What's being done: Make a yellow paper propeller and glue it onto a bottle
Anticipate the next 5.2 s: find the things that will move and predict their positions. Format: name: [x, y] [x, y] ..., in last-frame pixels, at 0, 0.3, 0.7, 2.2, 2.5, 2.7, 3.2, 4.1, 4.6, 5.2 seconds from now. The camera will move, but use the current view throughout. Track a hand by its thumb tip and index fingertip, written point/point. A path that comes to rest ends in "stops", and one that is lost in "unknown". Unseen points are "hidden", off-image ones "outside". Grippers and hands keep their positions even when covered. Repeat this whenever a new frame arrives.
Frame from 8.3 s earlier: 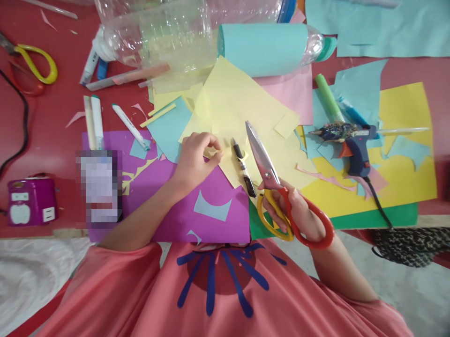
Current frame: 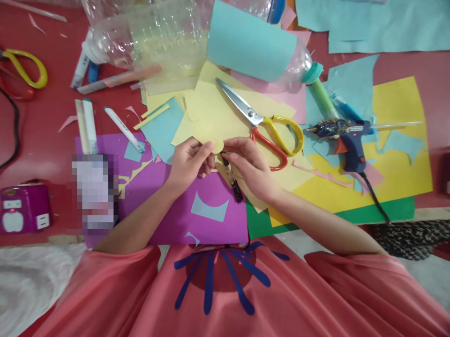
rounded yellow paper blade: [214, 142] [214, 145] [222, 153] [221, 146] [221, 145] [222, 145] [222, 144] [216, 139] [213, 136] [217, 140]
dark blue hot glue gun: [347, 136] [347, 136] [347, 136] [347, 136] [347, 136] [347, 136] [330, 133] [271, 123] [310, 100] [280, 134]
green marker: [321, 99] [321, 99] [321, 99] [321, 99] [321, 99] [321, 99] [306, 98] [266, 95] hidden hidden
black pen: [232, 177] [221, 181] stops
curved light blue paper scrap: [321, 148] [321, 148] [321, 148] [321, 148] [321, 148] [321, 148] [292, 145] [238, 140] [241, 125] [241, 125]
left hand: [221, 140]/[207, 154] [221, 139]/[206, 154] [232, 154]/[215, 165] [225, 157]/[223, 142] [223, 159]/[224, 141] [223, 161]/[225, 141] [225, 160]/[225, 140] [224, 151]/[216, 127] [221, 152]/[216, 126] [225, 156]/[219, 129]
right hand: [229, 156]/[227, 147] [222, 161]/[226, 154] [230, 151]/[233, 149] [236, 155]/[240, 147] [324, 142]/[329, 135] [336, 156]/[352, 146] unknown

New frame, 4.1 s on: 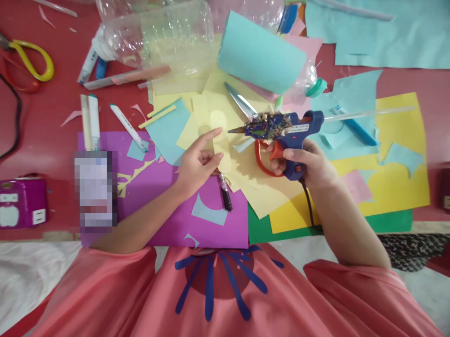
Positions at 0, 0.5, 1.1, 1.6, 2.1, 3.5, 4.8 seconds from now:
rounded yellow paper blade: [221, 142] [219, 139] [223, 143] [227, 146] [227, 146] [221, 139] [208, 133]
dark blue hot glue gun: [287, 132] [327, 113] [295, 143] [278, 153] [274, 154] [279, 149] [254, 177]
green marker: [278, 103] hidden hidden [278, 127] [276, 128] [278, 124] [236, 138]
plastic bottle wrapped in blue paper: [269, 58] [272, 49] [272, 54] stops
curved light blue paper scrap: [244, 144] [248, 130] stops
left hand: [229, 154]/[222, 130] [227, 156]/[222, 129] [230, 160]/[225, 132] [232, 166]/[230, 134] [233, 167]/[232, 135] [227, 163]/[222, 128] [215, 154]/[205, 117]
right hand: [276, 154]/[270, 154] [308, 132]/[302, 127] [275, 164]/[275, 165] [256, 168]/[269, 175] [253, 170]/[264, 172] [259, 163]/[269, 167] [263, 179]/[260, 171]

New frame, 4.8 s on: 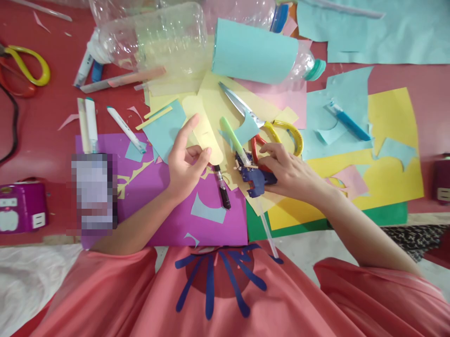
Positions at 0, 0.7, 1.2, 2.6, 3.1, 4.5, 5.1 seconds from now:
rounded yellow paper blade: [205, 133] [203, 131] [204, 131] [214, 137] [222, 145] [213, 137] [213, 138]
dark blue hot glue gun: [252, 175] [254, 178] [254, 178] hidden [270, 153] [296, 166] [329, 165]
green marker: [232, 137] [226, 127] [237, 109] [339, 91] stops
left hand: [212, 153]/[201, 118] [212, 148]/[197, 116] [213, 148]/[200, 117] [221, 155]/[214, 123] [228, 164]/[225, 132] [223, 158]/[216, 122] [222, 157]/[215, 122]
right hand: [260, 177]/[257, 170] [228, 145]/[233, 142] [246, 130]/[256, 138] unknown

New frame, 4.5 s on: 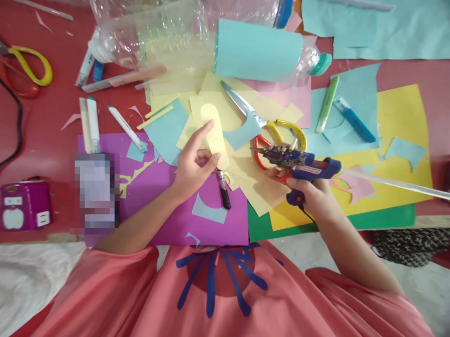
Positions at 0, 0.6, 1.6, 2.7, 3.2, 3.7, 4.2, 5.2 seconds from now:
rounded yellow paper blade: [214, 137] [214, 137] [205, 130] [193, 125] [210, 135] [221, 141] [223, 138] [225, 139]
rounded yellow paper blade: hidden hidden hidden hidden [274, 130] [245, 166] [236, 164] [235, 160]
dark blue hot glue gun: [299, 167] [333, 166] [319, 170] stops
left hand: [224, 158]/[217, 121] [223, 157]/[216, 121] [213, 150]/[202, 114] [196, 138]/[181, 107] [217, 152]/[206, 119] [227, 162]/[222, 125] [230, 169]/[224, 130] [231, 171]/[229, 132]
right hand: [282, 180]/[280, 180] [314, 173]/[316, 165] [349, 162]/[323, 162] [204, 126]/[198, 119] [263, 129]/[260, 138] [249, 166]/[237, 163] [245, 169]/[230, 164] [248, 165]/[235, 162]

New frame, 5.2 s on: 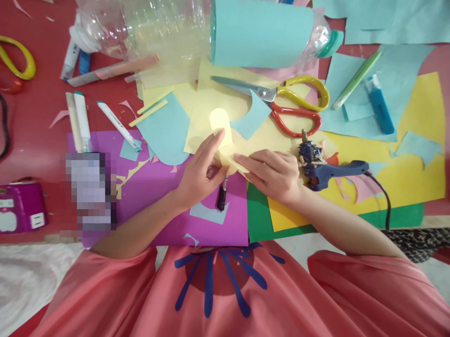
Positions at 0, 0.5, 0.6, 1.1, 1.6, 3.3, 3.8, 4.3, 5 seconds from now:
rounded yellow paper blade: [223, 137] [225, 138] [225, 138] [225, 138] [227, 139] [214, 146] [227, 170] [233, 166] [228, 159]
rounded yellow paper blade: [233, 160] [234, 159] [234, 160] [237, 160] [239, 165] [239, 160] [236, 160] [246, 165] [243, 165]
left hand: [229, 171]/[227, 130] [229, 171]/[228, 132] [229, 171]/[230, 132] [227, 171]/[227, 132] [228, 171]/[233, 136] [191, 151]/[191, 134] [226, 158]/[224, 152] [228, 162]/[226, 159] [226, 157]/[218, 159]
right hand: [248, 165]/[234, 162] [247, 163]/[228, 158] [247, 163]/[229, 160] [247, 159]/[230, 158] [248, 161]/[227, 160] [239, 157]/[237, 151] [243, 158]/[235, 159] [240, 162]/[231, 164] [240, 159]/[237, 160]

